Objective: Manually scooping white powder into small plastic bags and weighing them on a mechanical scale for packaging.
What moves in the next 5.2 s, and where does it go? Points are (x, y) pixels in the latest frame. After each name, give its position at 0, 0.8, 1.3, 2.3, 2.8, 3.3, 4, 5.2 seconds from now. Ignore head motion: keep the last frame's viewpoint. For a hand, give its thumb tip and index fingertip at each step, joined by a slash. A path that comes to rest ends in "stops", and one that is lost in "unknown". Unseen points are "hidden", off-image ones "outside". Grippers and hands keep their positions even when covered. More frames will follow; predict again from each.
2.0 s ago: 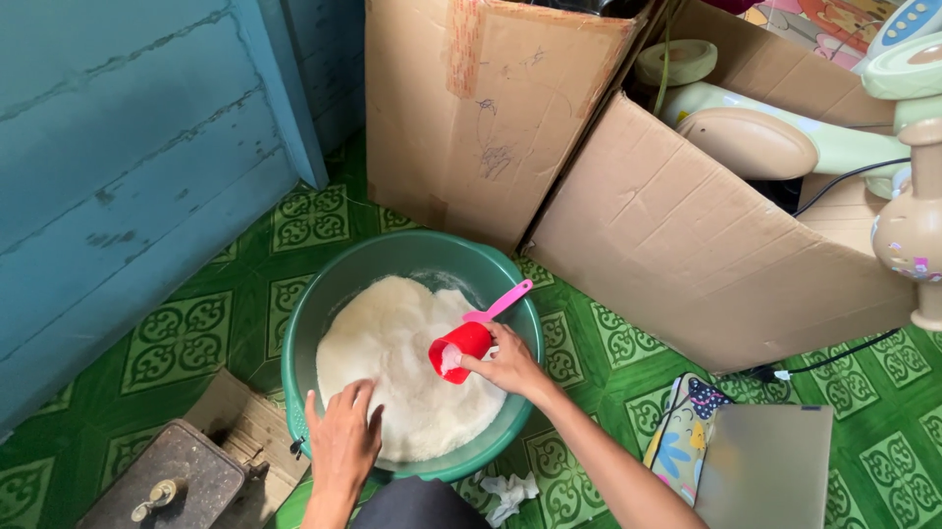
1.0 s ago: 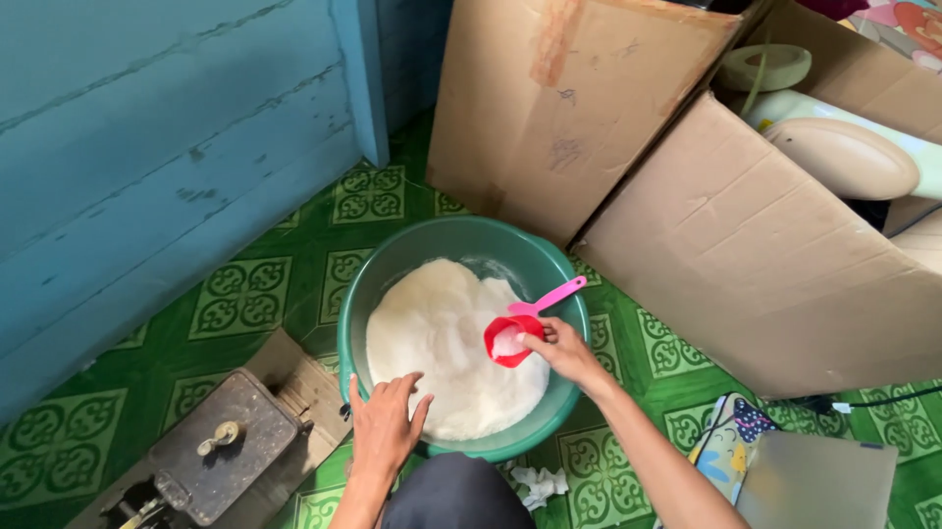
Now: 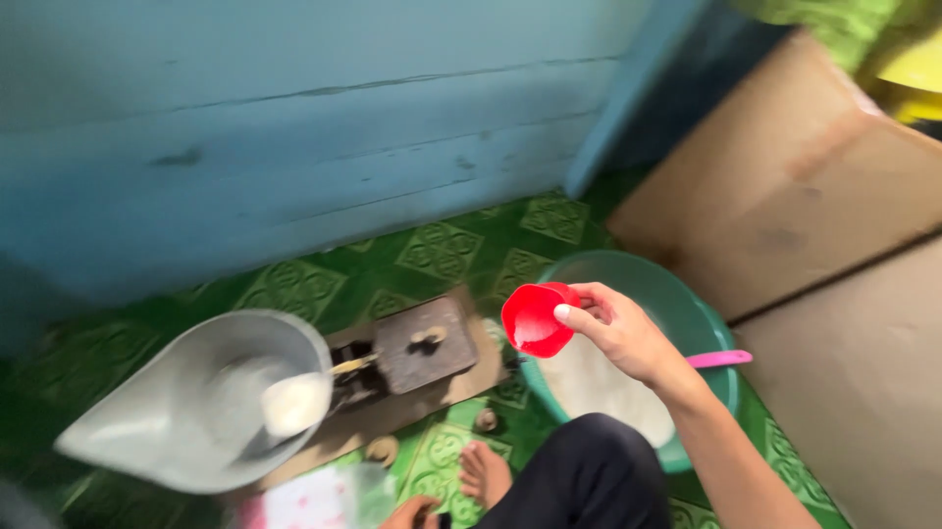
red plastic cup: (540, 319) (344, 332) (329, 330) (332, 327) (329, 328) (331, 327) (352, 320) (337, 323)
left hand: (430, 520)/(435, 504) (435, 479)/(441, 468) (434, 474)/(439, 463) stops
right hand: (566, 313)/(559, 299) (343, 365)/(371, 290) (333, 367)/(352, 291) (334, 363)/(354, 293) (333, 368)/(351, 293) (331, 366)/(355, 295) (350, 345)/(383, 289) (335, 360)/(363, 290)

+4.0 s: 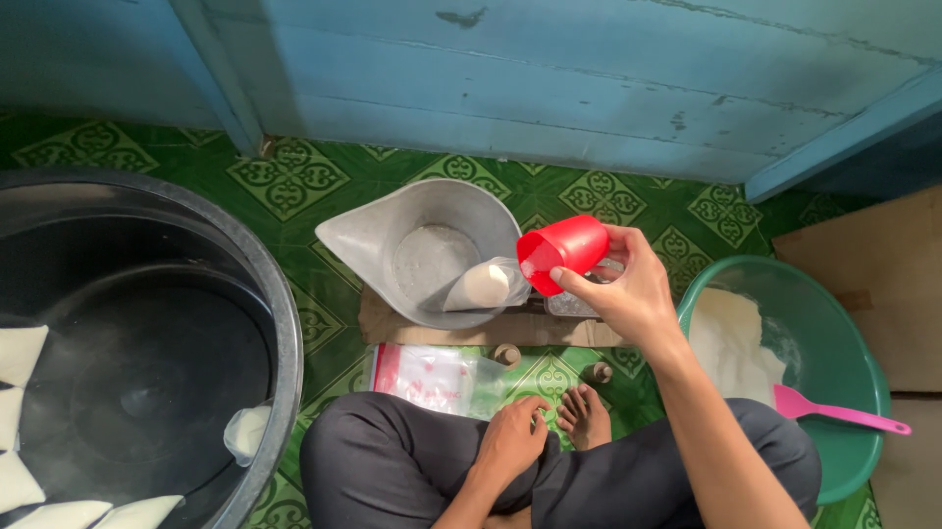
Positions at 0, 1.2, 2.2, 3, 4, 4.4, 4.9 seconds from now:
right hand: (560, 275)/(598, 236) (546, 284)/(592, 230) stops

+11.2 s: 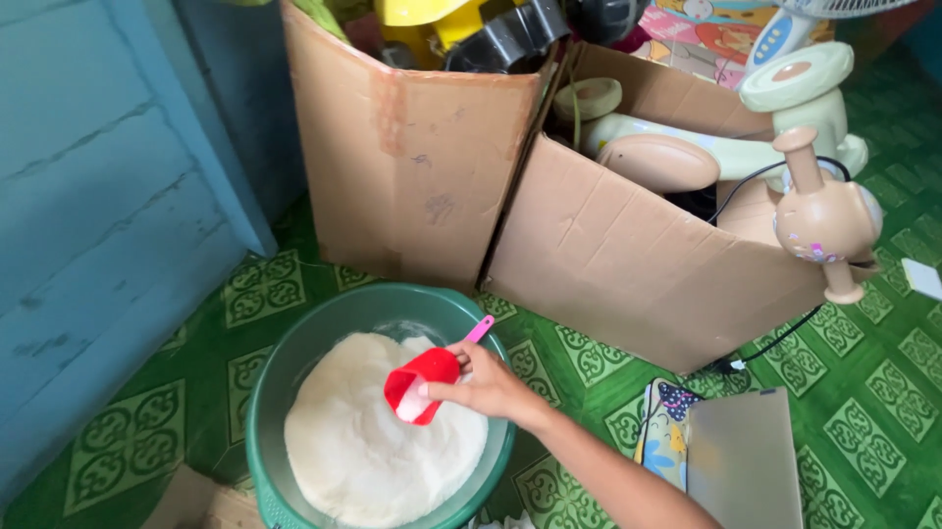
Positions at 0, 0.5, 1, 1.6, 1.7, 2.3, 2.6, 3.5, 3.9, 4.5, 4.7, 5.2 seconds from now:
red plastic cup: (421, 385) (318, 417) outside outside outside outside outside outside outside outside outside outside
right hand: (424, 397)/(441, 359) (316, 426)/(343, 378) outside outside outside outside outside outside outside outside outside outside

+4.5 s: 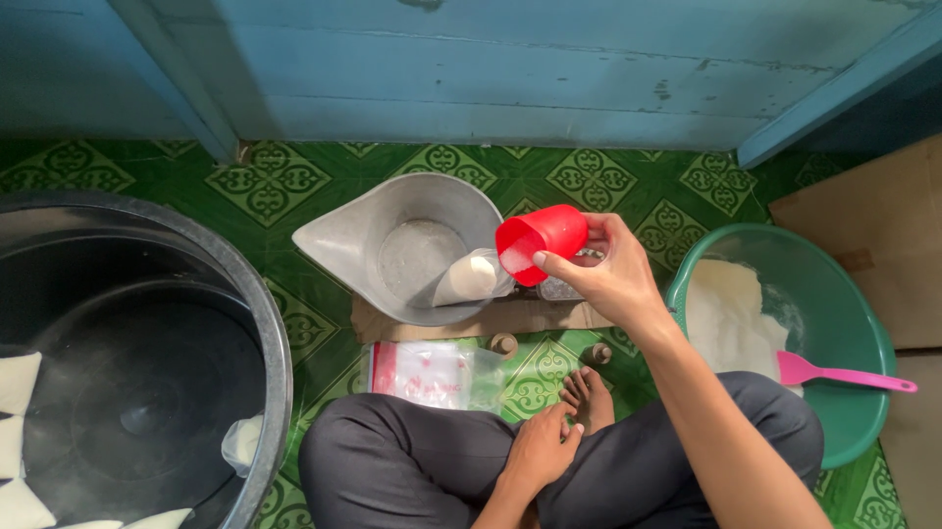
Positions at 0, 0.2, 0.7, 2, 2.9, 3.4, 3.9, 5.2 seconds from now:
right hand: (543, 261)/(576, 224) (543, 262)/(576, 226) (542, 265)/(578, 225) (531, 277)/(572, 227) (518, 276)/(562, 220) (523, 272)/(566, 223) stops

